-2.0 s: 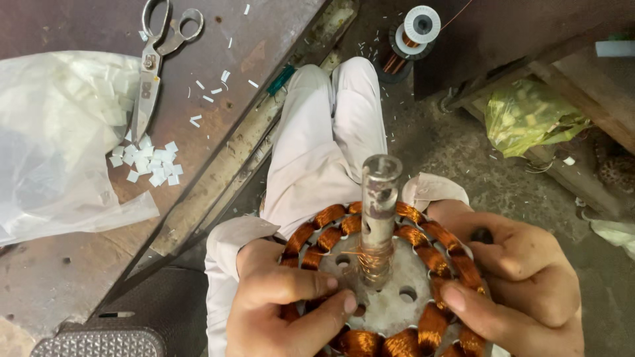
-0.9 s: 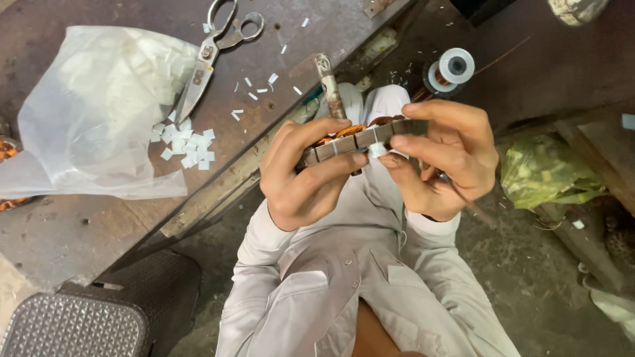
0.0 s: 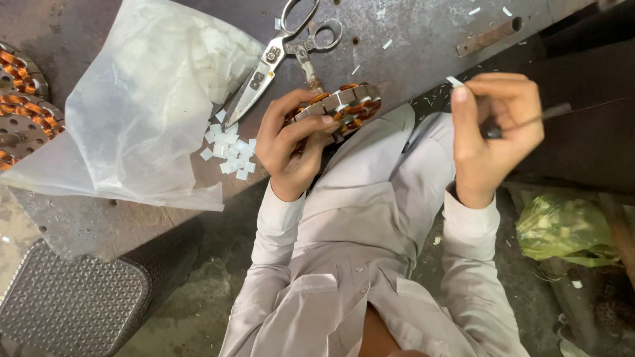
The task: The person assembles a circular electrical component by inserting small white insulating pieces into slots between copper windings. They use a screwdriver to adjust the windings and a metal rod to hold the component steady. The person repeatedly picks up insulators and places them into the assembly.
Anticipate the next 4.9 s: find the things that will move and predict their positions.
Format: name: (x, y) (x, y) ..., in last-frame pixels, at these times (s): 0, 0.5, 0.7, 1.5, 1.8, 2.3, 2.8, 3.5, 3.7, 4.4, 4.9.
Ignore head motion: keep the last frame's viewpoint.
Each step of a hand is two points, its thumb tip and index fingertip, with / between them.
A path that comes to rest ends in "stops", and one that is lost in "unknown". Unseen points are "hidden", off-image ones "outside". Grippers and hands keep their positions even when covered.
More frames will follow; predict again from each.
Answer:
circular stator with copper windings and shaft: (337, 105) (341, 111) (337, 115) (329, 130) (328, 135) (324, 139) (322, 142) (314, 134) stops
black-handled screwdriver: (526, 122) (397, 107) (389, 122) (375, 147) (370, 156) hidden hidden (363, 129) (361, 121) (363, 132) (358, 181)
small white insulating piece: (454, 82) (421, 38) stops
left hand: (330, 123)/(323, 117) (339, 127)/(331, 123) (340, 129)/(310, 126) (337, 141)/(322, 116) (329, 142)/(321, 122) (325, 149)/(319, 125) (319, 148)/(311, 130) (315, 143)/(303, 120) (313, 138)/(300, 117) (316, 150)/(313, 121) (320, 145)/(308, 119)
right hand: (463, 89)/(479, 92) (355, 120)/(361, 85) (344, 123)/(353, 90) (336, 132)/(343, 107) (331, 139)/(338, 115) (330, 142)/(336, 117) (324, 148)/(329, 121) (328, 135)/(330, 107) (326, 137)/(334, 106) (333, 134)/(331, 114) (336, 137)/(334, 135)

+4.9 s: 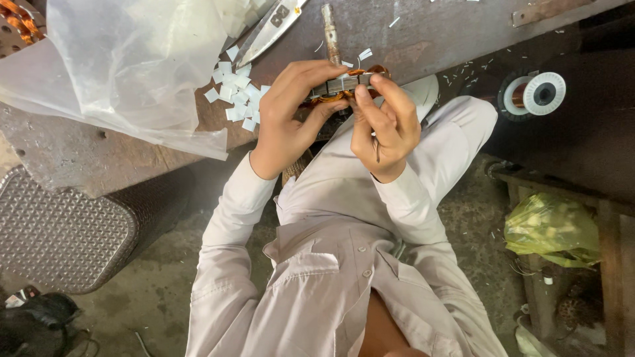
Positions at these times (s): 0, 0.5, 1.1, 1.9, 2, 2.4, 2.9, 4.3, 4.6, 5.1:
black-handled screwdriver: (377, 149) (422, 151) (377, 96) (377, 105) (382, 114) (378, 101) (408, 90) (387, 100) (376, 104) (365, 83)
left hand: (344, 101)/(338, 66) (350, 102)/(333, 68) (357, 100)/(350, 61) (352, 99)/(348, 64) (353, 100)/(349, 64) (357, 102)/(353, 66) (360, 101)/(358, 68) (346, 98)/(350, 67) (342, 98)/(348, 68) (334, 81)/(328, 49)
right hand: (360, 97)/(362, 92) (388, 130)/(395, 117) (418, 115)/(383, 97) (389, 127)/(370, 108) (390, 130)/(367, 107) (401, 127)/(375, 109) (456, 114)/(421, 98) (345, 110)/(357, 50) (342, 108)/(354, 55) (335, 100)/(351, 53)

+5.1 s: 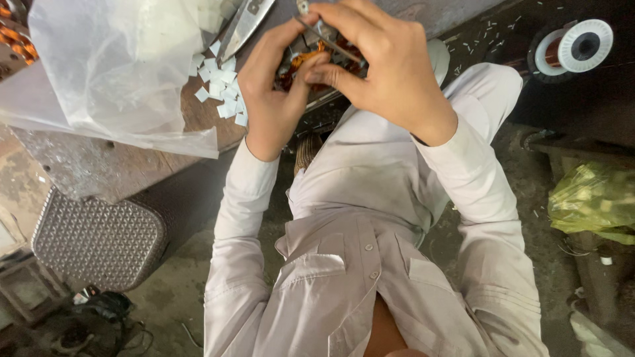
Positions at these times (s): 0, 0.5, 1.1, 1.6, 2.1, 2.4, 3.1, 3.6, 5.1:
circular stator with copper windings and shaft: (317, 55) (330, 47) (329, 47) (317, 60) (319, 69) (315, 70) (315, 72) (318, 73) (307, 90)
black-handled screwdriver: (347, 55) (366, 31) (445, 66) (447, 121) (433, 66) (407, 72) (406, 97) (453, 57) (393, 105)
right hand: (317, 78)/(326, 21) (326, 51)/(335, 37) (397, 39)/(412, 13) (437, 128)/(442, 107) (456, 78)/(477, 44) (408, 92)/(434, 62) (413, 104)/(429, 89) (472, 64)/(489, 41) (385, 115)/(407, 110)

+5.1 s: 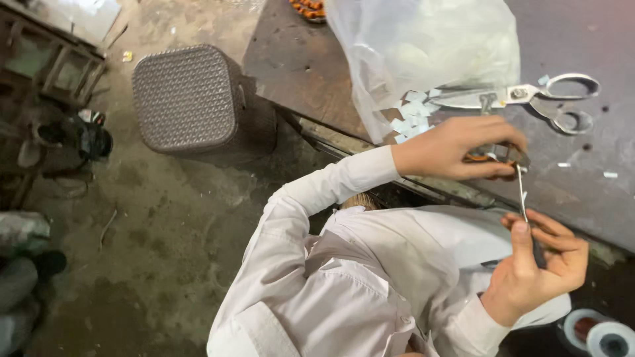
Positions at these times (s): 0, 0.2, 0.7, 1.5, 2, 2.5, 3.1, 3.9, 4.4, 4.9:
circular stator with copper windings and shaft: (491, 154) (477, 156) (499, 154) (505, 162) (508, 158) (514, 158) (509, 157) (512, 163) (516, 167) (517, 171)
black-handled screwdriver: (526, 218) (500, 204) (512, 182) hidden hidden hidden hidden (511, 178) (516, 181) (517, 186)
left hand: (508, 173)/(524, 147) (495, 175)/(511, 151) (500, 173)/(523, 147) (503, 179)/(523, 153) (503, 172)/(523, 149) (506, 171)/(531, 145) (503, 172)/(523, 145) (505, 177)/(525, 149) (505, 182)/(538, 154) (499, 189)/(531, 163)
right hand: (513, 219)/(531, 231) (494, 212)/(509, 196) (511, 198)/(524, 176) (506, 219)/(525, 180) (504, 218)/(527, 173) (496, 213)/(529, 175) (513, 219)/(532, 169) (502, 226)/(528, 187) (502, 218)/(532, 189) (527, 244)/(532, 190)

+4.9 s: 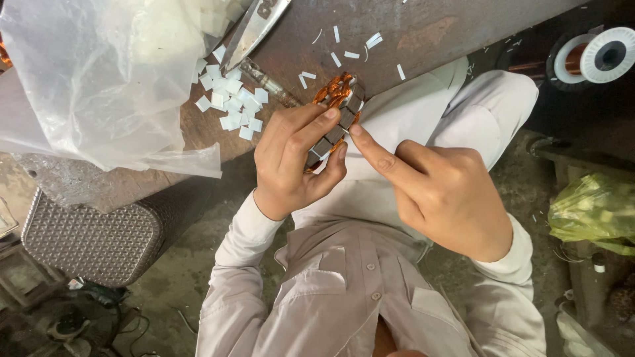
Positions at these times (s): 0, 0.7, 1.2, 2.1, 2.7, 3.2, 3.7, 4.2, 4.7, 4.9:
circular stator with copper windings and shaft: (332, 119) (335, 127) (330, 123) (299, 98) (313, 107) (326, 46) (334, 28) (338, 27) (344, 25) (345, 27)
black-handled screwdriver: (347, 131) (353, 136) (371, 148) (406, 172) (388, 108) (480, 76) (438, 129) (426, 130) (429, 127) (385, 126)
left hand: (341, 139)/(329, 113) (347, 142)/(332, 121) (341, 138)/(319, 120) (310, 115)/(284, 70) (313, 115)/(306, 49) (313, 69)/(311, 31) (308, 63)/(328, 23) (345, 73)/(336, 31) (353, 67)/(340, 31) (359, 68)/(345, 29)
right hand: (405, 170)/(357, 131) (384, 164)/(365, 136) (372, 177)/(353, 142) (353, 166)/(375, 120) (344, 121)/(363, 86) (428, 74)/(462, 23) (420, 134)/(451, 127) (416, 138)/(441, 134) (422, 136)/(470, 134) (379, 133)/(423, 123)

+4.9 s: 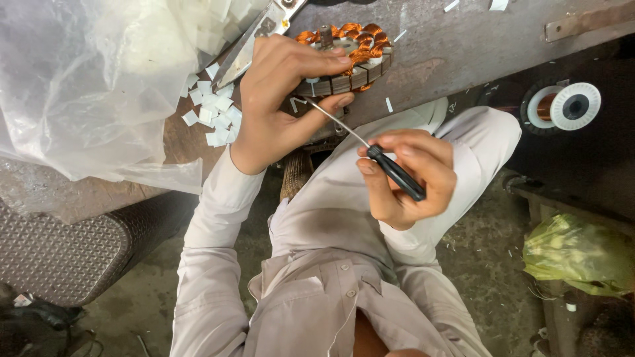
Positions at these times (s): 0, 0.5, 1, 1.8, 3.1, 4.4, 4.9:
black-handled screwdriver: (373, 152) (431, 146) (404, 106) (404, 158) (407, 129) (389, 137) (450, 132)
left hand: (350, 96)/(339, 62) (355, 99)/(343, 62) (357, 102)/(343, 62) (356, 111)/(343, 58) (353, 100)/(335, 62) (352, 99)/(326, 63) (345, 100)/(322, 55)
right hand: (368, 158)/(409, 151) (436, 146)/(480, 160) (398, 105)/(422, 96) (387, 143)/(419, 149) (399, 116)/(395, 112) (381, 118)/(394, 127) (450, 98)/(449, 103)

